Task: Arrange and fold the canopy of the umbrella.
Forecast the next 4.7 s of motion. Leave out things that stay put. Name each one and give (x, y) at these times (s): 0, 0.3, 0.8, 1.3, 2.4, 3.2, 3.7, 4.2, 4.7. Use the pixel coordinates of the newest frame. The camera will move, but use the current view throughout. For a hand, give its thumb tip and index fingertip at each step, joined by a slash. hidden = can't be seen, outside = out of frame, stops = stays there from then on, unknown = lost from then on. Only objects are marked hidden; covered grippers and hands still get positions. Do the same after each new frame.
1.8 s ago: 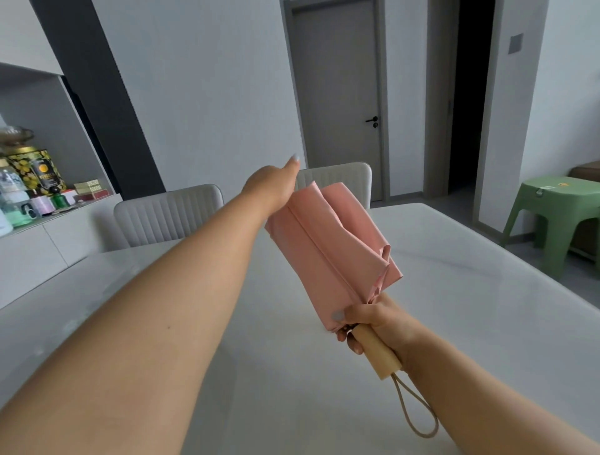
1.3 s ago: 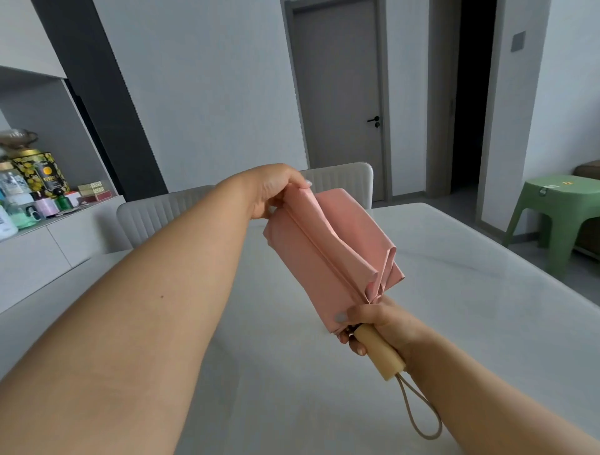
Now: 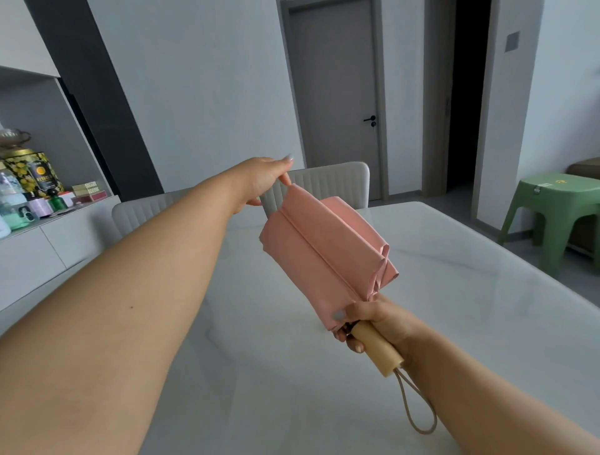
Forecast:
pink folding umbrella: (333, 265) (335, 267) (345, 260) (348, 258) (343, 257) (339, 256) (342, 261) (333, 265) (336, 262)
left hand: (292, 155)/(292, 187) (321, 173)/(318, 215) (302, 228)/(305, 214) (297, 232)/(296, 210) (288, 197)/(287, 201) (306, 211)/(306, 227) (303, 221)/(314, 234) (304, 173)/(300, 197) (298, 168)/(287, 186)
right hand: (337, 324)/(326, 311) (335, 324)/(328, 312) (336, 314)/(328, 299) (346, 290)/(339, 300) (339, 309)/(336, 310) (335, 307)/(328, 306) (340, 312)/(329, 300) (340, 322)/(327, 305) (344, 322)/(331, 305)

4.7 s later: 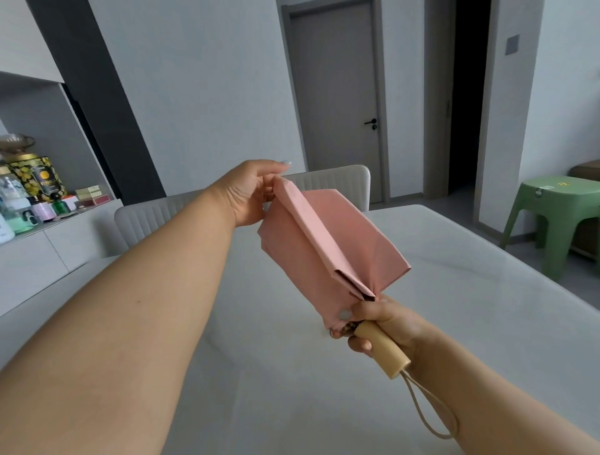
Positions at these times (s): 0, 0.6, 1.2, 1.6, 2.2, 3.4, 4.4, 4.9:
pink folding umbrella: (333, 265) (333, 267) (331, 271) (335, 266) (351, 261) (324, 262) (313, 272) (315, 273)
left hand: (295, 171)/(284, 189) (291, 169)/(276, 191) (280, 188)/(280, 179) (271, 186)/(272, 190) (321, 246)/(313, 259) (312, 264)/(324, 268) (305, 273)/(321, 275) (309, 274)/(325, 278)
right hand: (341, 325)/(328, 308) (342, 326)/(328, 307) (340, 330)/(328, 312) (336, 315)/(326, 301) (347, 303)/(342, 297) (360, 270)/(356, 281) (326, 303)/(327, 281) (335, 305)/(322, 287)

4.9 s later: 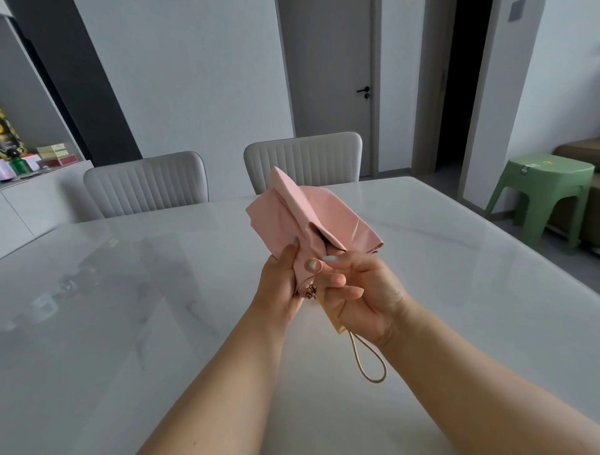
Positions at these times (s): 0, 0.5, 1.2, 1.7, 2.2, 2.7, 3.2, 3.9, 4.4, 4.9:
pink folding umbrella: (307, 238) (305, 234) (329, 232) (331, 233) (337, 238) (332, 235) (337, 227) (338, 225) (334, 229) (338, 230)
left hand: (298, 241)/(315, 246) (294, 239)/(305, 242) (309, 231)/(329, 242) (312, 232)/(337, 248) (297, 223)/(288, 232) (293, 160)/(292, 166) (298, 174)/(307, 165) (279, 189)/(288, 182) (307, 185)/(279, 174) (305, 185)/(301, 190)
right hand: (329, 271)/(315, 253) (352, 249)/(335, 255) (318, 268)/(318, 274) (320, 275)/(318, 274) (325, 286)/(327, 284) (323, 286)/(325, 283) (320, 275)/(326, 277) (330, 256)/(322, 269) (322, 268)/(326, 277) (329, 280)/(309, 275)

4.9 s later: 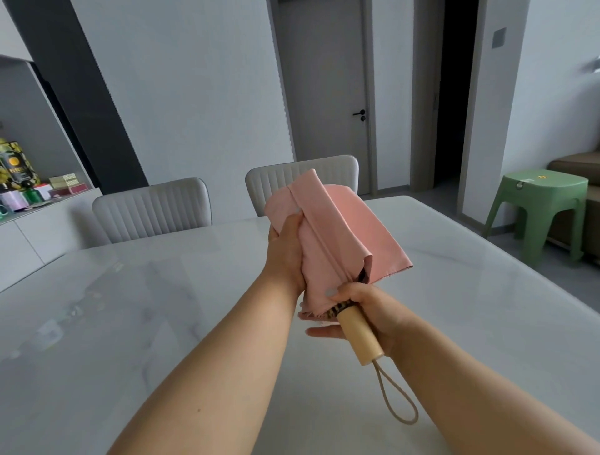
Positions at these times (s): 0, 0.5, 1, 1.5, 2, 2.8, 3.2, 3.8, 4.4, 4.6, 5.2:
pink folding umbrella: (332, 252) (331, 255) (328, 254) (324, 257) (322, 260) (320, 260) (325, 246) (345, 264) stops
left hand: (300, 211)/(297, 215) (296, 217)/(298, 223) (293, 148)/(286, 177) (299, 156)/(293, 183) (296, 169)/(292, 181) (294, 178)/(288, 178) (284, 157)/(283, 167) (335, 245)/(369, 238) (339, 243)/(377, 250) (359, 247)/(372, 242) (360, 242)/(362, 248)
right hand: (324, 301)/(306, 296) (325, 306)/(315, 300) (321, 309)/(314, 298) (322, 315)/(317, 303) (321, 317)/(315, 307) (319, 319)/(314, 311) (320, 298)/(319, 288) (331, 302)/(331, 293) (331, 307)/(330, 301) (331, 308)/(330, 300) (333, 307)/(335, 300)

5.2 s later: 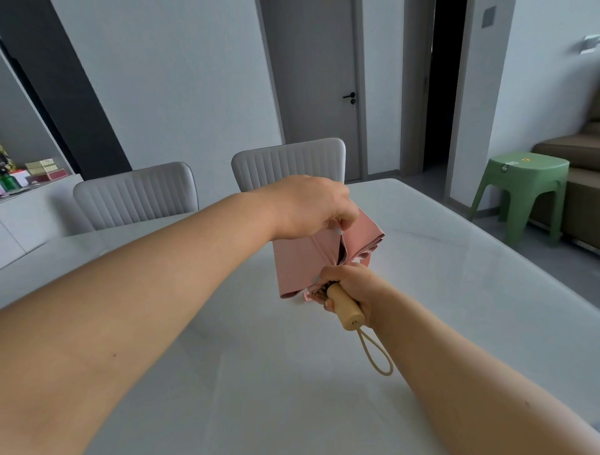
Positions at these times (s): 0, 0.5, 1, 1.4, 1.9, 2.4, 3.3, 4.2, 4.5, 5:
pink folding umbrella: (328, 246) (336, 244) (333, 246) (340, 233) (337, 226) (325, 233) (317, 232) (303, 237) stops
left hand: (341, 220)/(343, 227) (365, 215)/(347, 221) (338, 178)/(334, 211) (306, 224)/(300, 218) (288, 172)/(289, 190) (245, 189)/(240, 178) (293, 203)/(269, 184) (269, 136)/(262, 156) (271, 151)/(257, 155) (258, 149)/(253, 147)
right hand: (316, 285)/(318, 279) (322, 279)/(323, 273) (320, 283)/(321, 275) (323, 245)/(320, 258) (319, 262)/(322, 256) (308, 275)/(311, 268) (304, 291)/(297, 268) (301, 304)/(300, 287) (301, 303)/(300, 284) (303, 301)/(298, 282)

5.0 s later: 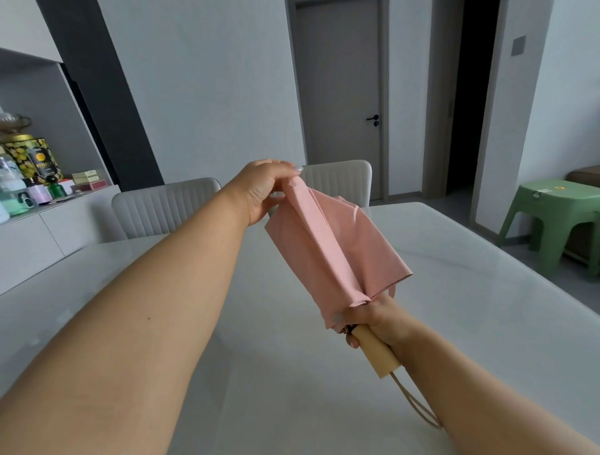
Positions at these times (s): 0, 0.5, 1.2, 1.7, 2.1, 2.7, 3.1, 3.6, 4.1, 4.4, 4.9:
pink folding umbrella: (337, 262) (348, 263) (352, 262) (348, 266) (344, 267) (343, 265) (356, 257) (344, 261) (347, 257) (339, 265) (340, 263)
left hand: (298, 174)/(294, 172) (293, 215)/(310, 206) (287, 226)/(299, 218) (329, 224)/(306, 205) (318, 233)/(293, 213) (311, 230)/(291, 213) (298, 193)/(299, 203) (307, 165)/(298, 192) (300, 154)/(302, 181) (308, 179)/(301, 207) (303, 177)/(295, 176)
right hand: (337, 328)/(331, 307) (331, 315)/(331, 296) (339, 296)/(336, 296) (336, 311)/(334, 304) (335, 321)/(327, 304) (340, 315)/(327, 292) (346, 311)/(338, 286) (340, 321)/(327, 296) (346, 319)/(335, 301) (337, 325)/(329, 310) (341, 322)/(331, 303)

